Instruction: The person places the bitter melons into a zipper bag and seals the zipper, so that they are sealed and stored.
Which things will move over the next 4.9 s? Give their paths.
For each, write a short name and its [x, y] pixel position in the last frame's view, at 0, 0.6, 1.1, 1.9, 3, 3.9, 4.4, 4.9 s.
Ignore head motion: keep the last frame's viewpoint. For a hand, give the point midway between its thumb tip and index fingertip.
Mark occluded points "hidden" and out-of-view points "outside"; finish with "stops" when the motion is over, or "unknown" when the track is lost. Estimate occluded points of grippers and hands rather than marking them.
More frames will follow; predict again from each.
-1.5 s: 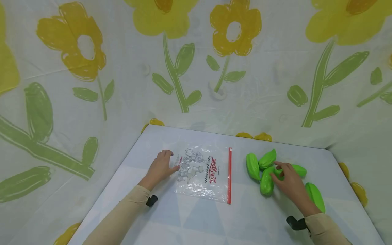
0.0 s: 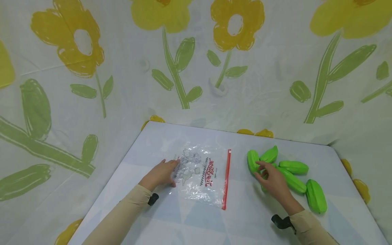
clear zipper bag with red seal: [201, 176] [201, 176] [200, 176] [199, 176] [199, 176] [198, 175] [195, 175] [193, 176]
left hand: [176, 174] [186, 172] [195, 173] [200, 175] [200, 175] [201, 174] [213, 173] [220, 173]
right hand: [255, 169] [248, 170] [241, 171] [231, 174] [224, 174] [222, 173] stops

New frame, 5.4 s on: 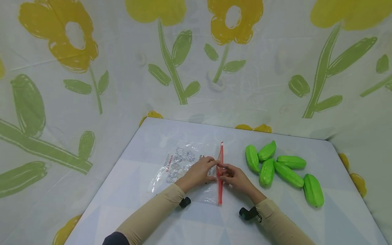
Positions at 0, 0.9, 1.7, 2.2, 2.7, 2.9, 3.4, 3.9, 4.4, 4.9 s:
clear zipper bag with red seal: [190, 171] [191, 171] [192, 168] [195, 165] stops
left hand: [218, 171] [218, 170] [217, 165] [211, 160] [206, 159] [206, 159] [213, 162] [212, 158] stops

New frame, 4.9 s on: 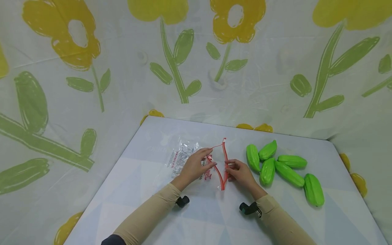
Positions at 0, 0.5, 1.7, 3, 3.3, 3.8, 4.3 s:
clear zipper bag with red seal: [196, 162] [195, 162] [190, 162] [188, 162] stops
right hand: [224, 167] [224, 166] [224, 167] [234, 166] [239, 166] [250, 165] [260, 165]

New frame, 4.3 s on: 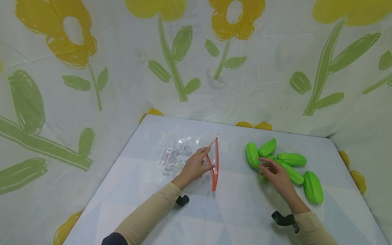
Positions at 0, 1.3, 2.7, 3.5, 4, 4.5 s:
green bitter melon: [265, 169] [267, 169] [250, 185] [246, 172] [246, 166] [245, 166]
right hand: [259, 164] [267, 170] [250, 189] [245, 175] [245, 168] [245, 169]

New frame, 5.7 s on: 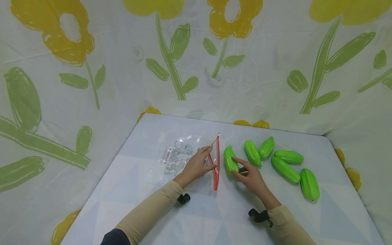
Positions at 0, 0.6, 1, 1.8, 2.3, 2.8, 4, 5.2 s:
green bitter melon: [230, 161] [225, 159] [223, 160] [222, 161] [223, 160] [222, 160] [223, 160] [217, 160]
left hand: [214, 156] [216, 156] [217, 157] [218, 162] [218, 165] [216, 169] [216, 158] [216, 158]
right hand: [231, 165] [226, 166] [224, 166] [222, 165] [222, 164] [222, 163] [222, 163] [219, 164]

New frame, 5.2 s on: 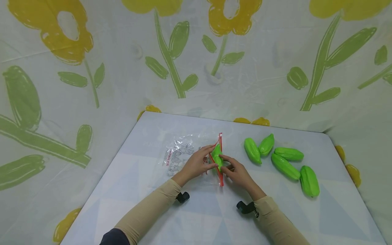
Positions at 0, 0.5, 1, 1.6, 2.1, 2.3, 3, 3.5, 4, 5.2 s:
right hand: [218, 162] [217, 163] [217, 162] [222, 163] [228, 163] [230, 162] [244, 161] [252, 156] [255, 155] [250, 163]

